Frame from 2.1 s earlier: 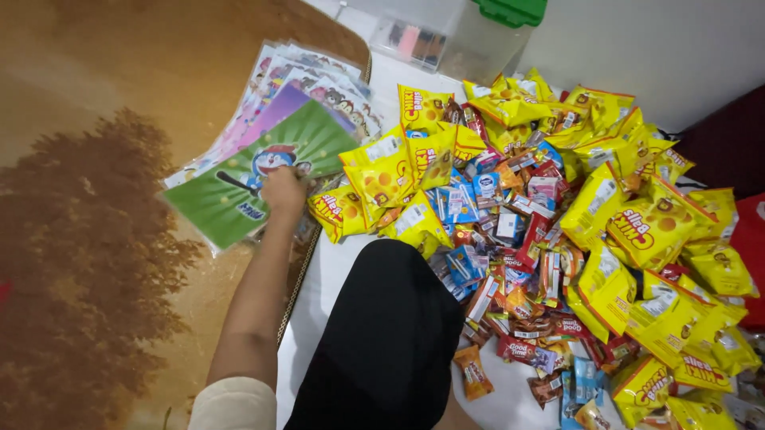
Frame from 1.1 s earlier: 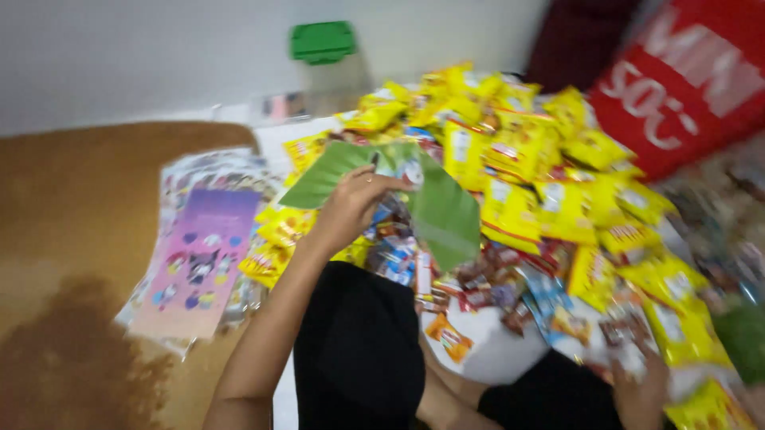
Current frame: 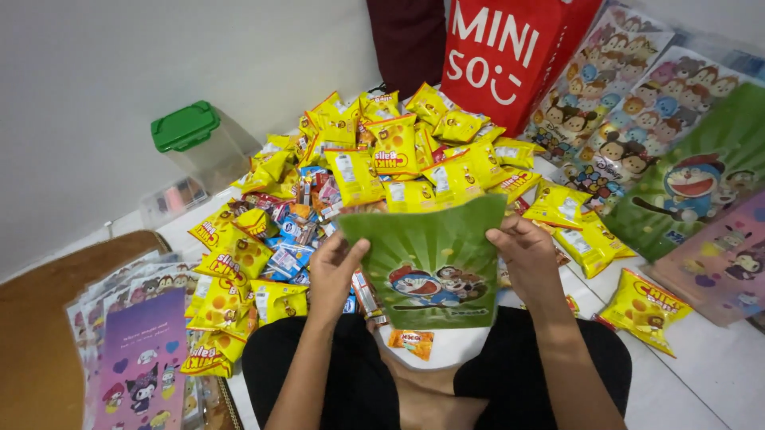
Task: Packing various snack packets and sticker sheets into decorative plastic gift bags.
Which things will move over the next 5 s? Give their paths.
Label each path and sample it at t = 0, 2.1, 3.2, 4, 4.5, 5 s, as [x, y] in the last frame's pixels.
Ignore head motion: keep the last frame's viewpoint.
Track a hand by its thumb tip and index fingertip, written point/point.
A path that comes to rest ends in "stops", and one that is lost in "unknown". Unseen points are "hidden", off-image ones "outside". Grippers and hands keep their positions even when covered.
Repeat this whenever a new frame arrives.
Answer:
green Doraemon gift bag: [427, 265] [148, 352] [409, 268] [466, 302] [455, 286] [452, 270]
blue and pink milk carton: hidden [373, 260] [559, 185] [541, 258] [514, 263] [520, 255]
left hand: [367, 245]/[365, 228] [110, 420]/outside [351, 277]/[325, 250] [431, 289]/[420, 265] [427, 288]/[417, 265] [435, 251]/[438, 243]
right hand: [495, 235]/[498, 239] [378, 271]/[384, 257] [566, 214]/[594, 174] [566, 258]/[544, 224] [529, 265]/[518, 232] [530, 275]/[519, 237]

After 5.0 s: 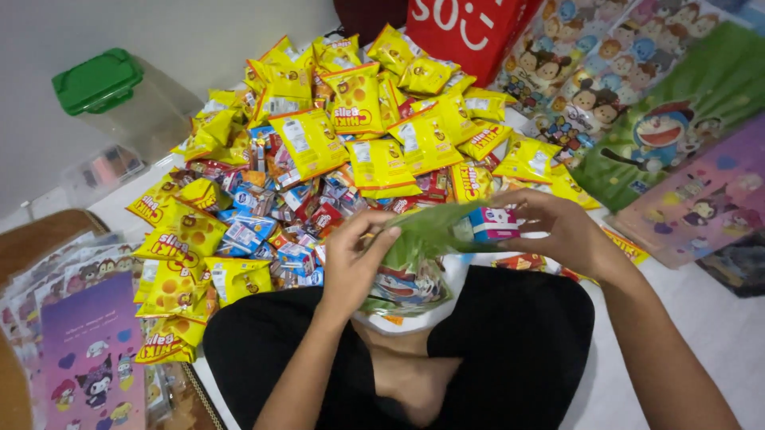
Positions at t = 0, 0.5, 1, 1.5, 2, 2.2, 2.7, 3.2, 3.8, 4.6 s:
green Doraemon gift bag: [418, 248] [478, 226] [479, 229] [457, 223] [425, 253] [423, 253] [422, 257] [404, 258] [418, 239] [413, 238]
blue and pink milk carton: [490, 225] [516, 224] hidden hidden hidden hidden hidden hidden hidden hidden
small cream and orange snack packet: hidden hidden hidden hidden hidden [488, 228] [519, 203] [417, 238] hidden hidden
left hand: [399, 228]/[401, 219] [453, 213]/[460, 205] [463, 211]/[471, 205] [408, 211]/[409, 202] [380, 239]/[373, 227] [378, 240]/[374, 229] [380, 243]/[382, 230] [365, 241]/[381, 220] [350, 227]/[369, 216] [346, 241]/[355, 239]
right hand: [501, 246]/[490, 205] [523, 248]/[517, 210] [529, 249]/[517, 205] [548, 194]/[538, 175] [473, 232]/[476, 232] [477, 234]/[486, 222] [540, 209]/[539, 186] [443, 243]/[427, 227] [491, 192]/[486, 185] [490, 243]/[489, 229]

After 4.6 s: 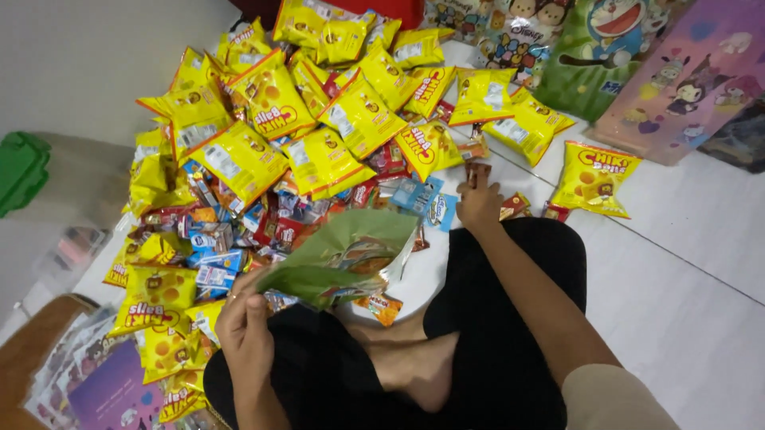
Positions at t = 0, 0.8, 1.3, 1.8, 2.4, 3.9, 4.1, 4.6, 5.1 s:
green Doraemon gift bag: [341, 257] [341, 265] [331, 285] [320, 296] [323, 281] [347, 267] [344, 264] [342, 269] [311, 305]
red and orange wafer packet: [514, 207] [474, 180] [424, 148] [334, 249] hidden hidden hidden hidden hidden
red Good Time cookie packet: [555, 213] hidden hidden hidden hidden hidden hidden [485, 137] [237, 341]
left hand: [258, 293]/[279, 278] [254, 300]/[276, 276] [244, 304]/[271, 274] [252, 309]/[269, 283] [243, 300]/[262, 274] [252, 307]/[270, 284] [253, 305]/[270, 283] [263, 296]/[278, 279] [252, 304]/[267, 288]
right hand: [463, 202]/[459, 187] [490, 192]/[486, 182] [479, 112]/[487, 103] [360, 211]/[357, 204] [364, 198]/[346, 193] [501, 222]/[518, 201] [494, 208]/[505, 195] [515, 116]/[522, 93] [319, 272]/[296, 260]

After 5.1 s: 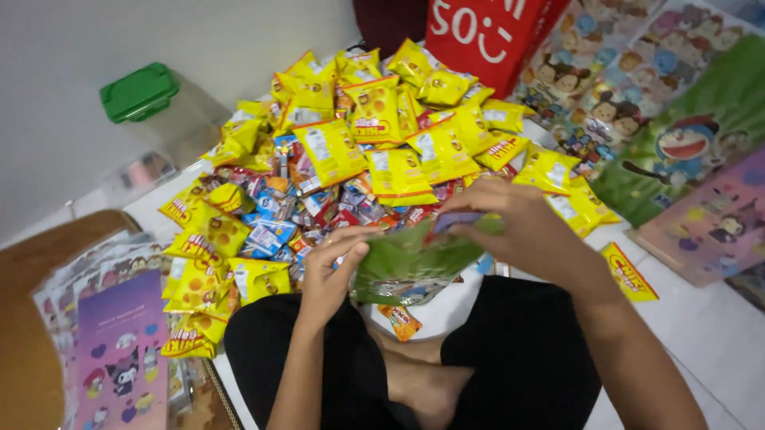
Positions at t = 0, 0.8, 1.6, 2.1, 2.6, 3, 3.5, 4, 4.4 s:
green Doraemon gift bag: [412, 263] [430, 251] [402, 255] [375, 298] [358, 327] [406, 273] [418, 265] [435, 243] [420, 249]
small pink and black snack packet: hidden hidden hidden hidden hidden hidden hidden [482, 152] [483, 210]
yellow Chiki Balls bag: [442, 152] [442, 152] [442, 152] [442, 152] [442, 152] [442, 152] [474, 170] [477, 161] [477, 161]
left hand: [366, 244]/[380, 237] [362, 243]/[376, 237] [332, 256]/[339, 251] unknown
right hand: [451, 229]/[439, 213] [592, 213]/[594, 202] [509, 237]/[505, 229] [525, 196]/[530, 187] [524, 188]/[535, 180] [446, 200]/[433, 199] [437, 198]/[432, 184] [483, 155]/[489, 142] [484, 209]/[487, 189]

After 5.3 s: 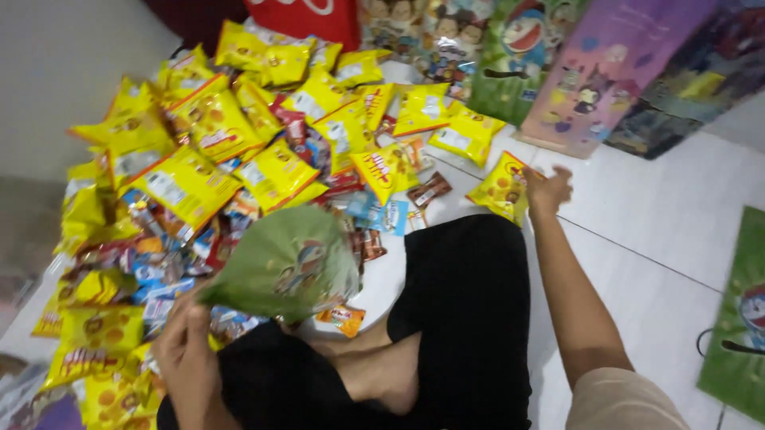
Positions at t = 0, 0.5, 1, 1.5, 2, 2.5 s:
green Doraemon gift bag: [287, 265] [288, 269] [270, 283] [239, 328] [264, 293] [273, 263]
yellow Chiki Balls bag: [502, 188] [499, 171] [359, 124] [273, 228] hidden hidden
left hand: [197, 303]/[216, 289] [194, 307]/[210, 294] [195, 316]/[216, 293] [189, 320]/[202, 302] [177, 315]/[193, 297] [146, 304]/[169, 284]
right hand: [525, 167]/[556, 168] [496, 176]/[521, 166] [407, 152]/[401, 95] [329, 229]/[330, 165] [348, 260]/[319, 204] [353, 203]/[357, 199]

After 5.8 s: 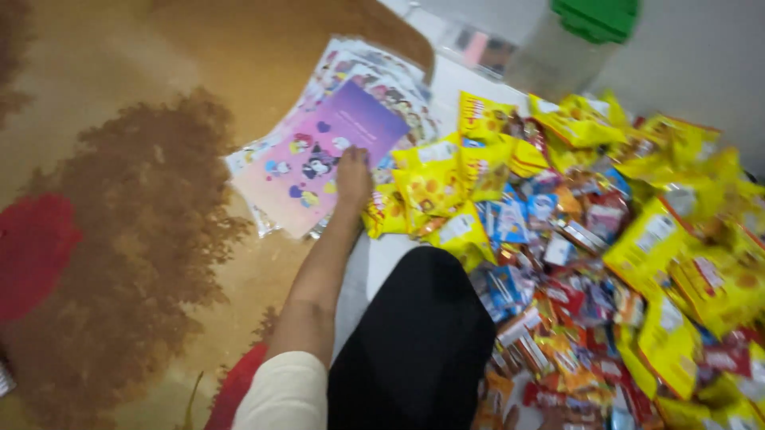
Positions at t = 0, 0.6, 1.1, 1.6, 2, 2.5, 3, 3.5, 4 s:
purple-pink Sanrio gift bag: [320, 158] [313, 159] [526, 180] outside outside [563, 398] [578, 413] [596, 424] [599, 420]
left hand: [365, 167]/[365, 149] [365, 157]/[366, 157] [521, 215]/[528, 187] outside [504, 415]/[553, 413] [518, 398]/[518, 375] outside/[554, 417] [552, 409]/[565, 410] [556, 381]/[566, 384]

